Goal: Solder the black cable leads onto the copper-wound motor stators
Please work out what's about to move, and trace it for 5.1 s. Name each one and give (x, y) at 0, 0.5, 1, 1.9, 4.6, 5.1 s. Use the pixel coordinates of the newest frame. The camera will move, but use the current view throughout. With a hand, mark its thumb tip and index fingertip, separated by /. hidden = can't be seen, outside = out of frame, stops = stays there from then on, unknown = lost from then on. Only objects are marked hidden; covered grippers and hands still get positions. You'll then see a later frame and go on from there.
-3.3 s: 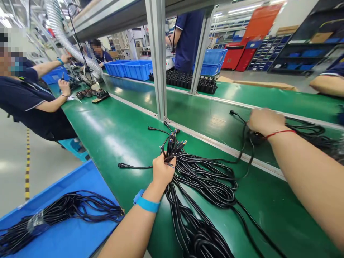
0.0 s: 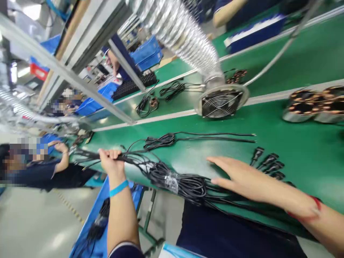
bundle of black cables: (172, 182) (195, 183) (218, 166) (212, 152) hidden (188, 123)
clear plastic wrap: (171, 182) (196, 182) (232, 167) (214, 144) hidden (210, 163)
left hand: (98, 146)/(107, 156) (114, 149)/(120, 156) (148, 136)/(153, 142) (148, 137)/(152, 143) unknown

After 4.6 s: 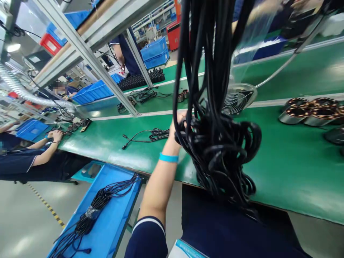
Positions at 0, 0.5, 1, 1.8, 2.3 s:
bundle of black cables: hidden (210, 107) (168, 151) (167, 151) (182, 147)
clear plastic wrap: hidden (228, 143) (228, 143) (291, 170) outside

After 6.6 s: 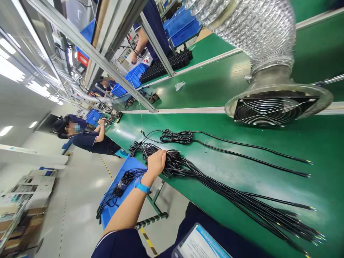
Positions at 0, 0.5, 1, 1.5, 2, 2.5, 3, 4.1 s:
copper-wound motor stator: hidden outside outside outside (319, 152) (282, 171) (282, 170) (307, 169)
soldering iron: hidden hidden outside outside outside (327, 171) (324, 170) outside
thin silver solder wire: (143, 129) (167, 124) (190, 124) (178, 130) (183, 126) (189, 125) (193, 126) (198, 127)
left hand: (165, 151)/(169, 152) (200, 132)/(195, 140) (246, 167)/(241, 167) (241, 155)/(245, 159) (252, 152)/(251, 152) (265, 157)/(256, 161) (272, 158)/(268, 163) (264, 180)/(265, 179)

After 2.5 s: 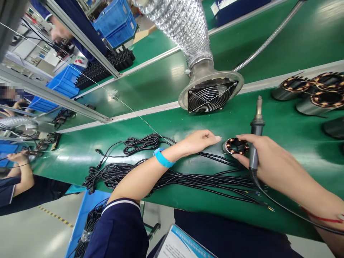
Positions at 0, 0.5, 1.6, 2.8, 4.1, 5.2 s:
copper-wound motor stator: (235, 147) (234, 146) (245, 138) (245, 134) (246, 136) (246, 136)
soldering iron: (256, 136) (253, 135) (267, 129) (267, 138) hidden (275, 151)
thin silver solder wire: (150, 128) (154, 128) (160, 128) (160, 125) (162, 128) (165, 128)
single coiled black cable: (142, 144) (144, 143) (144, 143) (148, 141) stops
left hand: (219, 139)/(214, 144) (224, 137)/(223, 143) (224, 157)/(224, 156) (243, 146)/(226, 152) (227, 134)/(223, 138) (226, 133)/(223, 137)
right hand: (234, 151)/(235, 140) (229, 151)/(230, 140) (240, 145)/(241, 129) (240, 148)/(249, 131) unknown

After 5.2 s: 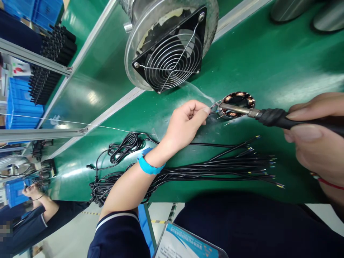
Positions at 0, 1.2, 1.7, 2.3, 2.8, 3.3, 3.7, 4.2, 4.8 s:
copper-wound motor stator: (236, 105) (236, 105) (236, 105) (236, 106) (230, 109) (231, 107) (234, 108) stops
soldering iron: (282, 119) (282, 118) (283, 119) (290, 99) (252, 105) (250, 102) (297, 135) (294, 153) (294, 150)
thin silver solder wire: (129, 131) (129, 131) (130, 131) (128, 131) (124, 133) (125, 118) (126, 134) (132, 137) (132, 138)
single coiled black cable: (125, 148) (125, 147) (126, 148) (123, 150) (119, 153) (117, 157) (120, 155) (123, 153) (125, 153)
left hand: (209, 108)/(206, 116) (208, 108)/(206, 116) (209, 107)/(207, 116) (208, 106)/(206, 115) (207, 107)/(206, 112) (210, 115)/(209, 121) (213, 124)/(210, 127) stops
right hand: (284, 126)/(272, 119) (286, 123)/(275, 118) (290, 123)/(278, 120) (251, 115)/(248, 75) (225, 115)/(225, 83) (221, 113)/(224, 81) (261, 134)/(271, 118) (273, 157)/(279, 158) (276, 154)/(283, 154)

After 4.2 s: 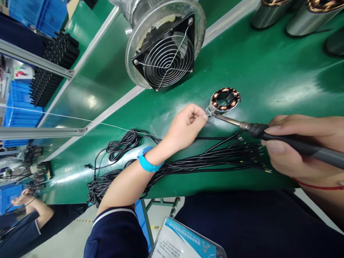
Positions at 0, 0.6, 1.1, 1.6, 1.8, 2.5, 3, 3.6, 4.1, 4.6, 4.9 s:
soldering iron: (274, 135) (274, 132) (276, 108) (248, 106) (241, 108) (242, 108) (240, 107) (274, 138) (271, 140) (278, 113) (242, 102)
thin silver solder wire: (132, 130) (131, 131) (130, 132) (128, 131) (127, 130) (131, 123) (131, 125) (133, 131) (136, 133) (135, 133) (133, 132)
right hand: (258, 141)/(263, 141) (260, 137)/(265, 137) (244, 111)/(239, 86) (225, 111)/(221, 88) (220, 113)/(214, 92) (221, 115)/(213, 93) (217, 115)/(210, 93) (253, 148)/(266, 150) (252, 149)/(265, 151) (253, 120)/(241, 95) (223, 111)/(209, 93)

